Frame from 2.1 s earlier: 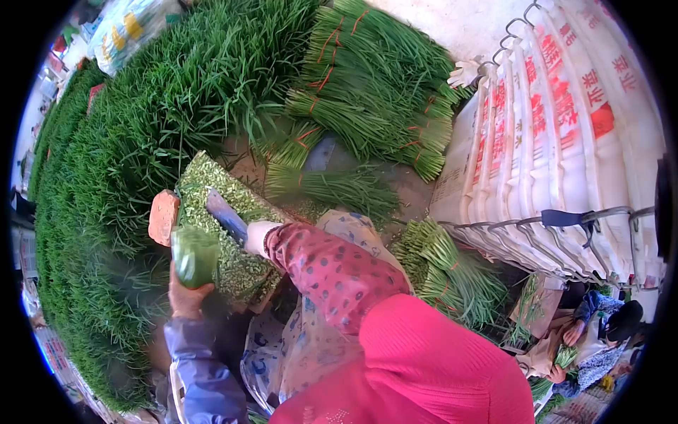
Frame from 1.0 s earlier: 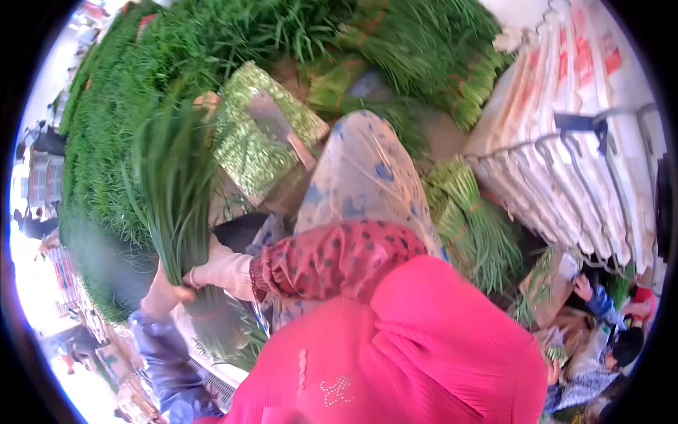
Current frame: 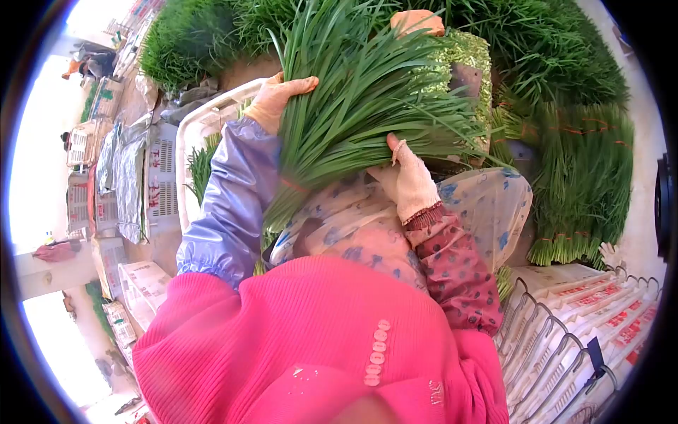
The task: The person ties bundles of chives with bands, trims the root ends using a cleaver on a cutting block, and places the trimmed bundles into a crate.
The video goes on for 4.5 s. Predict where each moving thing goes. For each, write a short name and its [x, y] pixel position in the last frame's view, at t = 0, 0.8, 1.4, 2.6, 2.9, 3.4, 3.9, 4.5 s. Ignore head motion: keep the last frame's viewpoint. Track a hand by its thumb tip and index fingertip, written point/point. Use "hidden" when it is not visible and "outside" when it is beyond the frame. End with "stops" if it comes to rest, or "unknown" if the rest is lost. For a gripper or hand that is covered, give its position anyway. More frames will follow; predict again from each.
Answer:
banded bundle of chives: [337, 122] [307, 114] [354, 87] [321, 112] [316, 107] [310, 104] [323, 108] [326, 110]
left hand: [310, 79]/[314, 76] [288, 79]/[295, 72] [344, 87]/[338, 79] [291, 83]/[293, 75] [292, 84]/[295, 75] [284, 85]/[290, 72] [299, 86]/[303, 72] [305, 89]/[308, 78]
right hand: [386, 146]/[379, 138] [350, 128]/[359, 127] [363, 139]/[356, 126] [319, 170]/[347, 148] [326, 172]/[343, 145] [321, 148]/[327, 116] [362, 79]/[373, 66] [389, 97]/[401, 89]

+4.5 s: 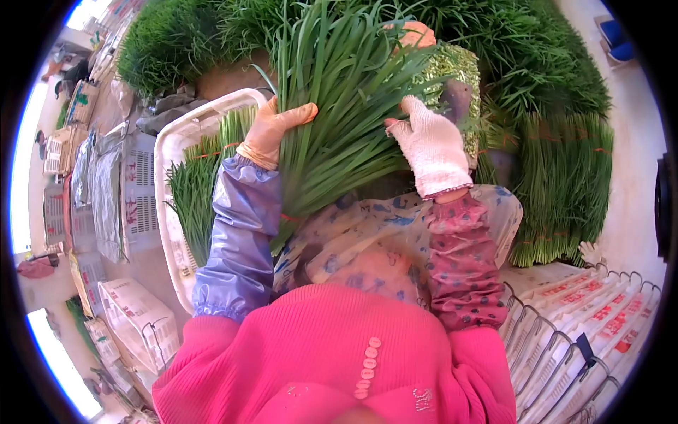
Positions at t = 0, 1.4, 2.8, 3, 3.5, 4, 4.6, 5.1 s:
banded bundle of chives: [328, 132] [377, 91] [372, 149] [342, 164] [354, 181] [348, 196] [322, 196] [339, 198]
left hand: [306, 108]/[308, 96] [343, 107]/[350, 83] [355, 121]/[345, 113] [341, 116]/[334, 111] [369, 182]/[368, 125] [352, 244]/[387, 191] [354, 222]/[386, 199] [357, 221]/[387, 196]
right hand: [395, 122]/[406, 113] [378, 161]/[373, 114] [358, 212]/[357, 167] [352, 227]/[350, 179] [355, 230]/[364, 194] [493, 190]/[504, 174] [387, 164]/[389, 161] [444, 148]/[439, 146]

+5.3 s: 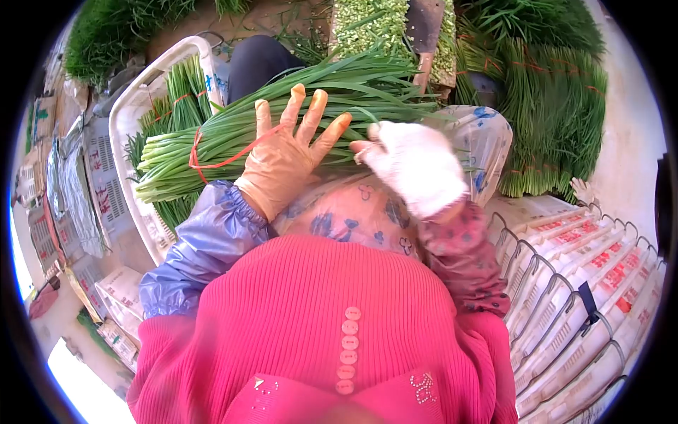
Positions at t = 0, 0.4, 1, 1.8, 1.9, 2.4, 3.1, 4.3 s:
banded bundle of chives: [291, 125] [303, 119] [331, 126] [311, 128] [303, 133] [300, 125] [310, 131] [214, 133]
left hand: [314, 150]/[348, 116] [306, 180]/[339, 114] [332, 87]/[324, 70] [319, 62]/[307, 56] [322, 63]/[310, 56] [324, 68]/[307, 57] [329, 73]/[318, 67] [164, 169]/[174, 114]
right hand: [365, 150]/[379, 144] [403, 128]/[409, 102] [398, 186]/[401, 164] [434, 97]/[454, 75] [387, 106]/[399, 75] [324, 158]/[339, 140] [406, 175]/[395, 152] [338, 179]/[315, 120]

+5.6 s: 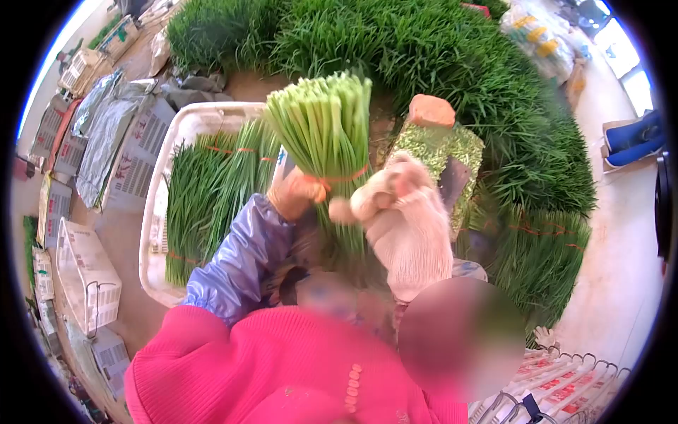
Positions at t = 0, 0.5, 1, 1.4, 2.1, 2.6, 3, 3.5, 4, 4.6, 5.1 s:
banded bundle of chives: [334, 170] [369, 189] [447, 195] [400, 176] [598, 208] [554, 258] [498, 323] [481, 318] stops
banded bundle of chives: hidden hidden hidden [448, 250] [448, 250] [448, 250] [448, 250] [445, 235] [459, 252] [459, 95] [396, 149]
left hand: [329, 188]/[349, 155] [370, 222]/[389, 173] [368, 227]/[406, 156] [329, 109]/[340, 93] [497, 217]/[530, 138] [389, 198]/[414, 144] [350, 180]/[363, 148] [357, 175]/[370, 154] [353, 174]/[367, 155] [513, 173]/[508, 133] [419, 178]/[448, 151]
right hand: [405, 186]/[391, 179] [409, 251]/[440, 191] [473, 196]/[496, 151] [366, 233]/[410, 165] [553, 228]/[598, 223] [563, 273]/[588, 248] [484, 314]/[477, 303] [455, 244]/[472, 232] [467, 251]/[488, 245] [500, 168]/[554, 169] [443, 223]/[444, 223]

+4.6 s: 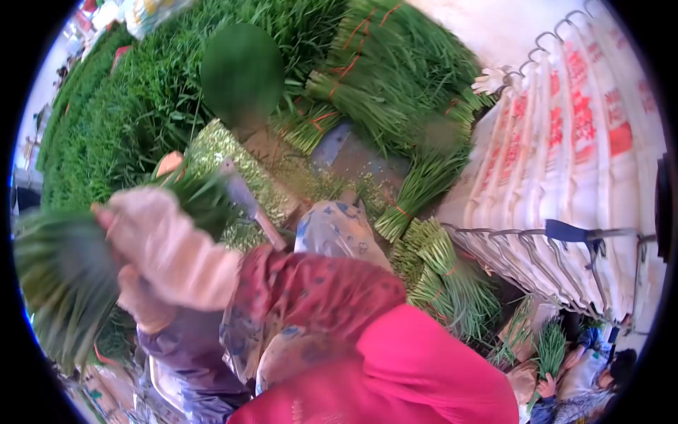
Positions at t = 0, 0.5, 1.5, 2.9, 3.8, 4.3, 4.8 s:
banded bundle of chives: [101, 260] [195, 236] [212, 218] [203, 255] [221, 224] [215, 251] [175, 284]
cleaver with wooden handle: [244, 198] [238, 191] [246, 187] [219, 180] [236, 153] [245, 177] [245, 177]
left hand: [129, 274]/[115, 224] [208, 247]/[186, 206] [222, 229]/[175, 183] [233, 217]/[216, 196] [203, 211]/[195, 197] [156, 292]/[128, 282] [140, 333]/[136, 304]
right hand: [137, 265]/[115, 197] [267, 220]/[269, 216] [255, 209]/[262, 204] [235, 208]/[240, 197] [245, 191]/[245, 184] [174, 260]/[173, 271] [157, 349]/[150, 312]

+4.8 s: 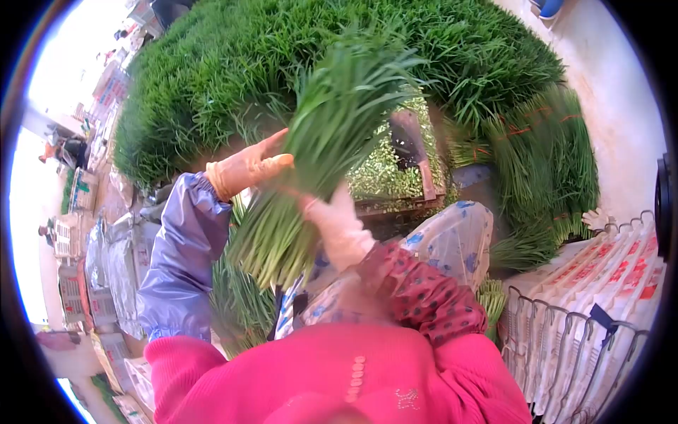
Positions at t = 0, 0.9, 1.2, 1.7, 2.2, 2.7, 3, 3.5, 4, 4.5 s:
banded bundle of chives: [312, 164] [311, 186] [306, 185] [310, 175] [317, 183] [315, 176] [313, 171] [298, 172] [306, 190] [343, 247]
left hand: [288, 164]/[289, 143] [283, 179]/[283, 166] [290, 178]/[286, 167] [298, 186]/[294, 174] [304, 190]/[300, 176] [302, 186]/[298, 175] [287, 184]/[284, 174] [278, 184]/[282, 175] [273, 183]/[281, 180] [301, 270]/[317, 197]
right hand: [294, 190]/[311, 160] [354, 229]/[357, 206] [355, 226]/[358, 207] [345, 190]/[345, 181] [365, 143]/[359, 145] [340, 193]/[338, 188] [322, 225]/[325, 198] [317, 222]/[311, 182] [336, 229]/[336, 189] [371, 245]/[366, 218]

